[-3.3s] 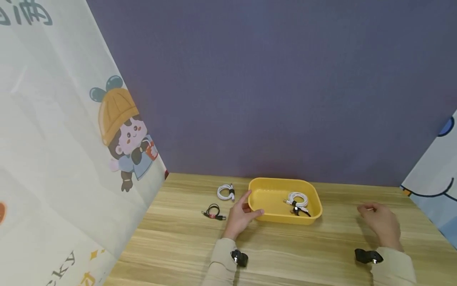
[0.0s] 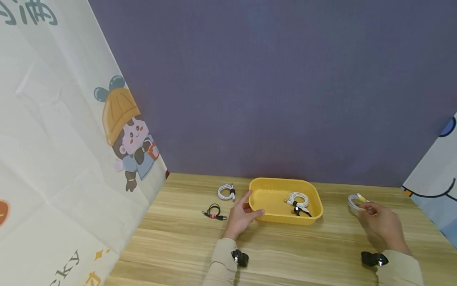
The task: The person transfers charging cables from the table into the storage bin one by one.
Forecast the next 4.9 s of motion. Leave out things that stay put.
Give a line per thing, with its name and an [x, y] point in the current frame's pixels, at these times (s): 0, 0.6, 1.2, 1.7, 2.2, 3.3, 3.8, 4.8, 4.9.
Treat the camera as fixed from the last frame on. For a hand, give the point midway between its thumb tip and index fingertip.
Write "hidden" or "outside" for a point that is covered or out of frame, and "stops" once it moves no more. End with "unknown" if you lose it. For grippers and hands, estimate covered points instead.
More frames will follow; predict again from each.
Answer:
gray coiled cable with yellow ties: [358, 203] [352, 198] [349, 195] [345, 192] [338, 191] [325, 191] [320, 191] [305, 197] [304, 197]
right hand: [367, 211] [360, 207] [356, 203] [353, 201] [346, 199] [333, 199] [327, 199] [313, 203] [312, 203]

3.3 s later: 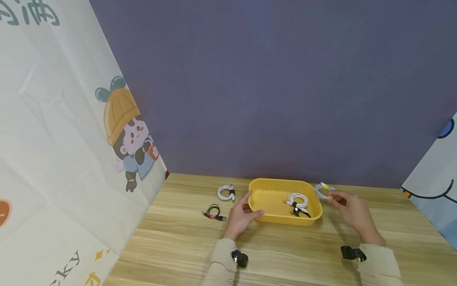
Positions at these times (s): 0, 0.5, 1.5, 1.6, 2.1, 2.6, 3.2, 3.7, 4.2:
gray coiled cable with yellow ties: [324, 191] [319, 191] [305, 197] [303, 197] [298, 199] [292, 201] [290, 205] [287, 206] [286, 207]
right hand: [332, 199] [326, 200] [313, 203] [312, 204] [306, 205] [300, 208] [297, 210] [294, 212] [292, 213]

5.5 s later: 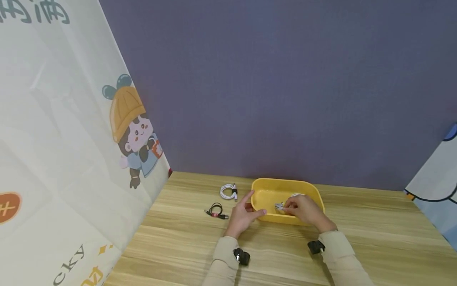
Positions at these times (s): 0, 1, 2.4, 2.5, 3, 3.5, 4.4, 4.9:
right hand: [287, 212] [288, 213] [308, 197] [311, 196] [322, 195] stops

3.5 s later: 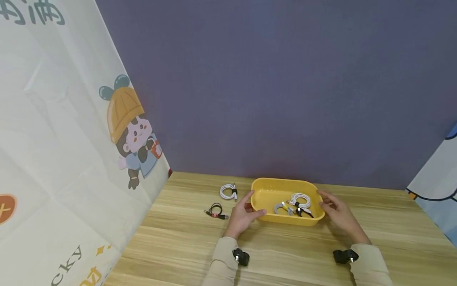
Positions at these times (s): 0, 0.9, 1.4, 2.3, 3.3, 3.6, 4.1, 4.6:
left hand: [261, 202] [262, 201] [261, 202] [246, 197] [209, 209] [209, 212] [211, 213] [215, 215]

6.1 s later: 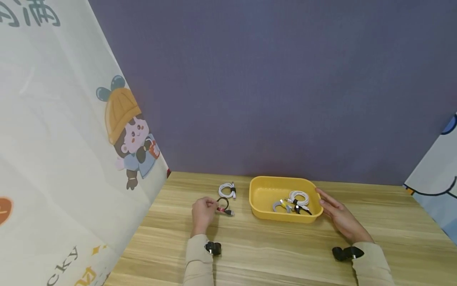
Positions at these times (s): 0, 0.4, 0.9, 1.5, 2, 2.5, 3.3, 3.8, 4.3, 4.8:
black coiled cable with red tie: [223, 207] [223, 201] [228, 200] [235, 198] [241, 194] [242, 193] [248, 191] [252, 193] [257, 195] [263, 197]
left hand: [218, 205] [220, 200] [224, 199] [231, 197] [236, 194] [238, 192] [244, 191] [248, 192] [253, 194] [260, 195]

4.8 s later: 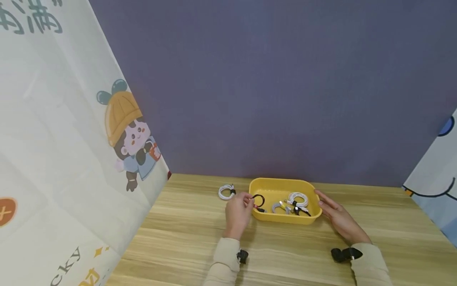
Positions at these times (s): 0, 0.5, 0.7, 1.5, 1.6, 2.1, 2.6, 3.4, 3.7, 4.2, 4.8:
black coiled cable with red tie: [258, 203] [262, 205] [264, 205] [267, 207] [267, 207] [269, 209] [269, 209] [264, 212] stops
left hand: [255, 200] [260, 202] [262, 202] [260, 203] [261, 204] [264, 205] [264, 205] [265, 207] [264, 206] [254, 200] [239, 202]

